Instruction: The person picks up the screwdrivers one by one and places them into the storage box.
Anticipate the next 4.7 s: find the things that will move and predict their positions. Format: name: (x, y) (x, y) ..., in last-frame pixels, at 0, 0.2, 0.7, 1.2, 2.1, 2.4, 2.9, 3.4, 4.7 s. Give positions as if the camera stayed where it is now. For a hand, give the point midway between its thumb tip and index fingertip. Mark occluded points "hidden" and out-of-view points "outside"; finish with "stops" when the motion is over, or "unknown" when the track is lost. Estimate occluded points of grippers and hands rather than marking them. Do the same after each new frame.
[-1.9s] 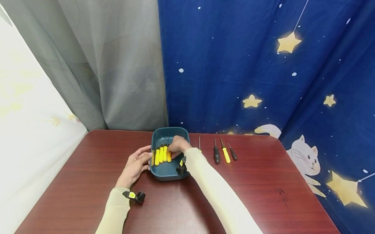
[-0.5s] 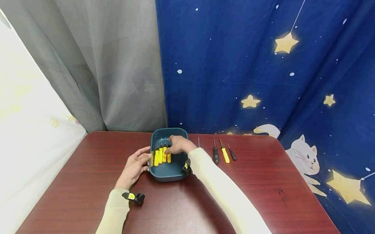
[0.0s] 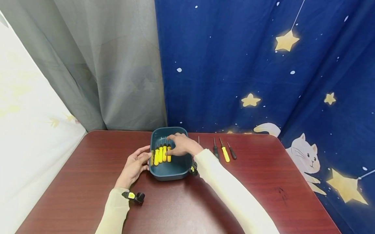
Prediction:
long yellow-handled screwdriver: (199, 142) (199, 142) (199, 142) (199, 142) (199, 142) (199, 142) (198, 148) (197, 150) (195, 141)
right hand: (162, 146) (164, 145) (170, 142) (183, 137) (194, 142) (195, 146) (195, 151) (197, 154) (194, 143)

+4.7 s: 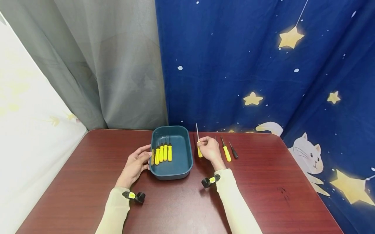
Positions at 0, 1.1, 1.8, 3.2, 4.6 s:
long yellow-handled screwdriver: (199, 144) (193, 142) (185, 142) (176, 154) (172, 165)
right hand: (195, 143) (190, 140) (181, 141) (173, 151) (169, 164)

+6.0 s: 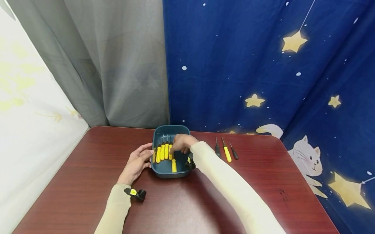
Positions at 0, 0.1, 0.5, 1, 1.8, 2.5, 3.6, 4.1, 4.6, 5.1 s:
right hand: (168, 151) (168, 150) (166, 146) (166, 143) (186, 134) (204, 136) (213, 151) (214, 151) (212, 151) (210, 145)

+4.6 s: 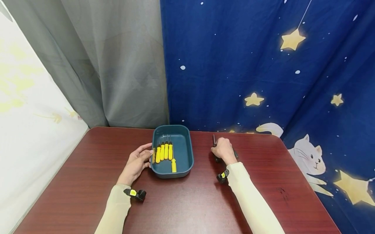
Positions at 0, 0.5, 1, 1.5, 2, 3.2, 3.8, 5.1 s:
large black-handled screwdriver: (216, 150) (214, 147) (212, 145) (207, 142) (202, 140) (186, 144) (181, 147) (177, 151)
right hand: (212, 151) (210, 144) (207, 143) (203, 140) (197, 138) (182, 145) (177, 146) (174, 145)

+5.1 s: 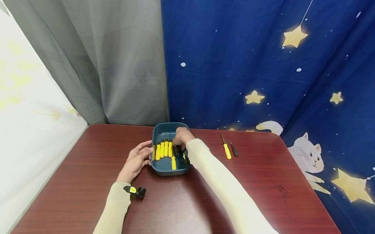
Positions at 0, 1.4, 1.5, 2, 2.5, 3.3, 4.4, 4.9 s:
right hand: (174, 143) (170, 143) (170, 143) (168, 141) (165, 138) (173, 137) (199, 129) (209, 131)

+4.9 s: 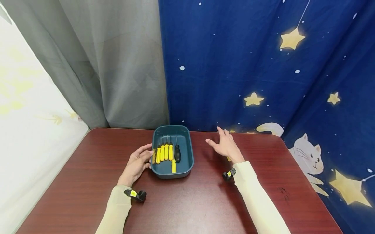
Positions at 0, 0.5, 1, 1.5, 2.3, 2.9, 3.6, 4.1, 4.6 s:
yellow-handled flathead screwdriver: (229, 159) (229, 159) (227, 151) (226, 151) (223, 147) (217, 143) (206, 140) (198, 140) (195, 141)
right hand: (209, 134) (219, 142) (223, 151) (223, 152) (220, 144) (213, 139) (203, 137) (195, 136) (190, 137)

